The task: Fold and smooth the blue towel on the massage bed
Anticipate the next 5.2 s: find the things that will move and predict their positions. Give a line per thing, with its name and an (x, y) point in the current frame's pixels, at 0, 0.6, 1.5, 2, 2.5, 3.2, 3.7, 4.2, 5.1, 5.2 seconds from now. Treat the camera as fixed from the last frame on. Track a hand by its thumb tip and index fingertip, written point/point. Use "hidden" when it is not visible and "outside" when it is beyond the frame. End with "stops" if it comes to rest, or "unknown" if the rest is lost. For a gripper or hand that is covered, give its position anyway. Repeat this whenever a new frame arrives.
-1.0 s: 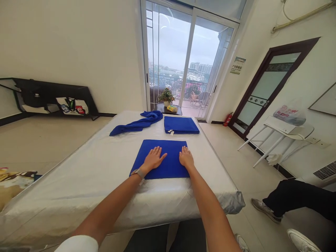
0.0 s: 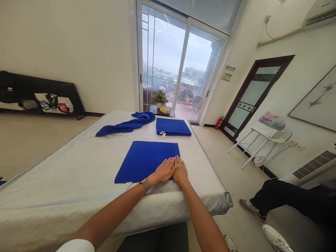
left hand: (177, 167)/(176, 160) (137, 173)/(134, 160) unknown
right hand: (173, 165)/(175, 157) (173, 164)/(176, 157) (171, 168)/(176, 161) (172, 168)/(176, 161) (171, 168)/(176, 161) (172, 168)/(176, 160) (172, 168)/(176, 161) (171, 169)/(176, 161) (173, 172)/(176, 164) (172, 172)/(176, 164)

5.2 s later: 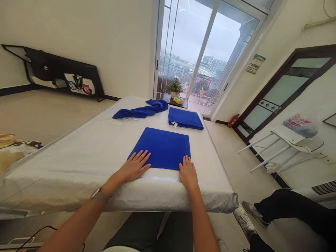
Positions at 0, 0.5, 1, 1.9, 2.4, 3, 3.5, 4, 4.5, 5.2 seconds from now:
left hand: (150, 165)/(151, 153) (149, 166)/(150, 154) (148, 167)/(149, 155) (161, 151)/(162, 144) (153, 150)/(150, 140) (152, 150)/(149, 140) (157, 149)/(154, 140) (171, 148)/(170, 141) (152, 144)/(147, 136) (151, 146)/(148, 138)
right hand: (180, 164)/(184, 156) (180, 164)/(184, 157) (181, 153)/(185, 148) (181, 154)/(185, 149) (180, 153)/(185, 148) (180, 147)/(184, 143) (181, 148)/(185, 144) (182, 148)/(185, 144) (182, 148)/(185, 144) (180, 138)/(184, 135)

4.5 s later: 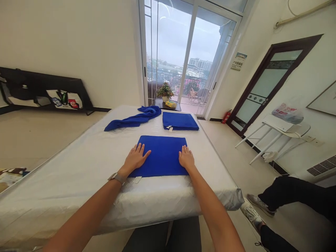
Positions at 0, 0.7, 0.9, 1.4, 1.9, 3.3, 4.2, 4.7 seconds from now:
left hand: (149, 153)/(143, 145) (149, 155)/(144, 147) (147, 156)/(145, 148) (177, 144)/(176, 140) (148, 142)/(142, 137) (141, 160)/(141, 153) (145, 167)/(141, 156) (158, 165)/(154, 156)
right hand: (180, 153)/(183, 147) (177, 142)/(181, 138) (178, 142)/(181, 139) (179, 143)/(180, 139) (179, 142)/(181, 139) (180, 154)/(183, 149) (181, 159)/(184, 152) (179, 164)/(183, 157)

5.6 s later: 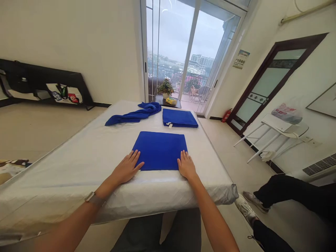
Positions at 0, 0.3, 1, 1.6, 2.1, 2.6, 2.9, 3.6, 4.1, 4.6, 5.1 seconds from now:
left hand: (143, 165)/(140, 153) (141, 165)/(139, 153) (175, 153)/(174, 146) (149, 152)/(143, 144) (146, 153)/(143, 145) (181, 140)/(179, 136) (164, 138)/(161, 134) (152, 136)/(146, 132) (179, 145)/(177, 139) (152, 142)/(145, 136) (155, 142)/(148, 134)
right hand: (178, 159)/(182, 152) (178, 150)/(182, 144) (180, 151)/(182, 145) (178, 143)/(181, 138) (177, 139)/(180, 135) (178, 140)/(179, 135) (178, 139)/(180, 135) (177, 143)/(180, 138) (177, 144)/(180, 139) (178, 144)/(180, 139) (179, 152)/(182, 146)

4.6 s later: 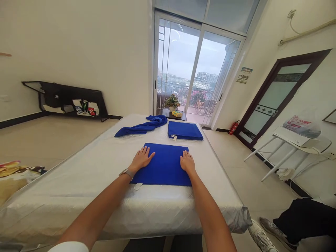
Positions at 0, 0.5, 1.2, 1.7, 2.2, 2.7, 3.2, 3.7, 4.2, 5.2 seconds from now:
folded blue towel: (163, 164) (163, 164) (163, 164) (163, 164) (163, 164) (163, 164) (163, 164) (161, 163) (172, 168) (197, 194)
left hand: (156, 153)/(150, 147) (159, 153)/(153, 145) (152, 166)/(150, 157) (158, 170)/(157, 159) (157, 178)/(160, 168) (131, 183)/(134, 182) (131, 185)/(132, 182) (137, 186)/(134, 182) (148, 190)/(146, 188) (133, 157)/(144, 145)
right hand: (182, 156)/(184, 151) (183, 165)/(186, 158) (183, 164)/(185, 158) (182, 175)/(186, 167) (182, 177)/(187, 168) (190, 186)/(187, 184) (192, 183)/(189, 183) (192, 175)/(189, 172) (207, 175)/(203, 172) (265, 180)/(264, 175)

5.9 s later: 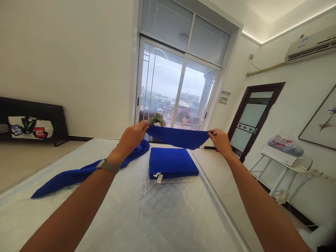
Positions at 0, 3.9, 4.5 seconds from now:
folded blue towel: (178, 137) (154, 175) (154, 175)
long rumpled blue towel: (84, 174) outside outside
bunched blue towel: (141, 146) outside outside
left hand: (149, 128)/(150, 126) outside/(79, 239) outside
right hand: (208, 133)/(207, 133) outside/(250, 247) (167, 241)/(171, 216)

